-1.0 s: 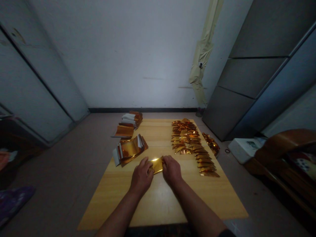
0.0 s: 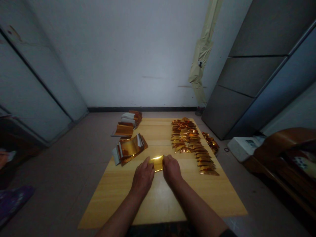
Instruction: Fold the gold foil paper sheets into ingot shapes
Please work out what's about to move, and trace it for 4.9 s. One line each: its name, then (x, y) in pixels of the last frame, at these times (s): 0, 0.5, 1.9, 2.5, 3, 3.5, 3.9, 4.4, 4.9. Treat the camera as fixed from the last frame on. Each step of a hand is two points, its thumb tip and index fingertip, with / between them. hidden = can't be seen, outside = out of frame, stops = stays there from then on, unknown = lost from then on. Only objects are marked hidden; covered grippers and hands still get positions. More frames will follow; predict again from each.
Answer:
left hand: (152, 169)/(154, 166) (152, 168)/(153, 165) (152, 168)/(154, 163) (153, 168)/(154, 162) (150, 169)/(153, 162) (152, 172)/(153, 161) (152, 167)/(153, 162) (154, 157)/(151, 159) (152, 157)/(151, 161)
right hand: (165, 162)/(163, 162) (165, 164)/(163, 161) (168, 165)/(165, 165) (161, 167)/(163, 165) (173, 169)/(168, 165) (164, 172)/(161, 167) (162, 170)/(162, 169) (166, 157)/(165, 159) (166, 158)/(165, 159)

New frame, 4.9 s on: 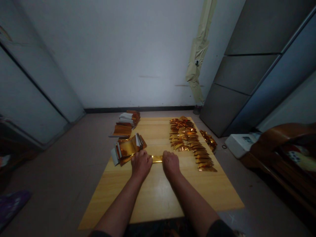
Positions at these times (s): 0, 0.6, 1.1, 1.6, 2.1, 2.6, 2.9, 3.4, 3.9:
left hand: (151, 157)/(150, 160) (150, 157)/(149, 157) (152, 159)/(152, 159) (150, 161)/(152, 159) (148, 161)/(153, 158) (148, 161)/(153, 158) (149, 160)/(153, 158) (147, 161)/(154, 157) (146, 162)/(154, 157)
right hand: (165, 157)/(164, 157) (166, 156)/(165, 156) (161, 158)/(162, 157) (162, 159)/(163, 157) (171, 163)/(166, 157) (167, 159)/(164, 151) (154, 160)/(157, 151) (158, 161)/(159, 151) (165, 163)/(162, 149)

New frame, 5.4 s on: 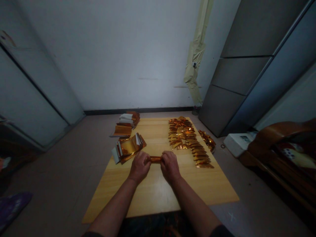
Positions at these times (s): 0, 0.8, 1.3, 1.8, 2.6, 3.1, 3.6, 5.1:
right hand: (163, 160)/(160, 160) (164, 164)/(159, 159) (163, 164)/(161, 163) (163, 158)/(161, 157) (162, 156)/(163, 150) (163, 156)/(162, 152) (164, 158)/(161, 156) (164, 159)/(160, 160)

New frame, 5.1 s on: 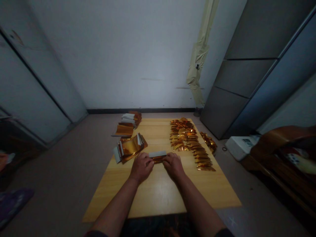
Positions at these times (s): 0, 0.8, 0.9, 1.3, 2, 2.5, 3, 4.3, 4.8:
left hand: (153, 161)/(154, 162) (151, 157)/(149, 161) (151, 157)/(148, 161) (150, 157)/(148, 160) (153, 158)/(153, 160) (153, 166)/(155, 161) (153, 167)/(155, 160) (152, 170)/(155, 163) (152, 170)/(154, 163)
right hand: (164, 160)/(161, 161) (164, 156)/(164, 158) (164, 156)/(164, 158) (165, 156)/(165, 158) (163, 156)/(161, 155) (159, 157)/(162, 155) (163, 158)/(163, 156) (158, 156)/(158, 155) (164, 155)/(163, 154)

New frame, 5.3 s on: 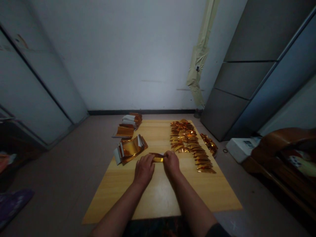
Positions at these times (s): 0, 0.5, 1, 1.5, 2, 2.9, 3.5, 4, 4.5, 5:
gold foil paper sheet: (157, 157) (158, 160) (157, 162) (158, 164) (158, 167) (157, 167) (157, 168) (160, 169) (156, 169) (161, 170)
left hand: (152, 163)/(154, 156) (153, 166)/(156, 166) (149, 164)/(149, 157) (147, 170)/(153, 167) (147, 171)/(153, 169) (153, 166)/(153, 169) (154, 166)/(156, 166) (155, 168)/(157, 166) (154, 168)/(157, 165) (154, 172)/(157, 165)
right hand: (167, 159)/(163, 157) (166, 163)/(164, 160) (166, 166)/(163, 165) (169, 171)/(163, 169) (166, 172)/(164, 173) (162, 161)/(159, 161) (162, 168)/(160, 166) (165, 173)/(165, 167) (155, 172)/(156, 163) (169, 171)/(169, 164)

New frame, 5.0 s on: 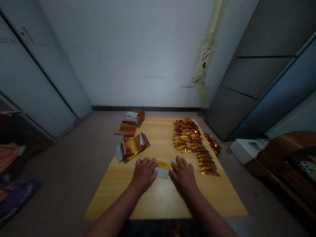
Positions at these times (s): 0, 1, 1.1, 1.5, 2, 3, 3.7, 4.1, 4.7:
gold foil paper sheet: (162, 169) (161, 167) (161, 166) (161, 165) (160, 163) (160, 166) stops
left hand: (156, 171)/(159, 164) (155, 173)/(158, 168) (155, 172)/(157, 168) (154, 171)/(157, 167) (153, 164)/(156, 159) (151, 171)/(156, 160) stops
right hand: (171, 171)/(171, 164) (167, 173)/(165, 169) (166, 175)/(165, 170) (166, 170)/(165, 171) (166, 164)/(167, 168) (170, 172)/(166, 171) stops

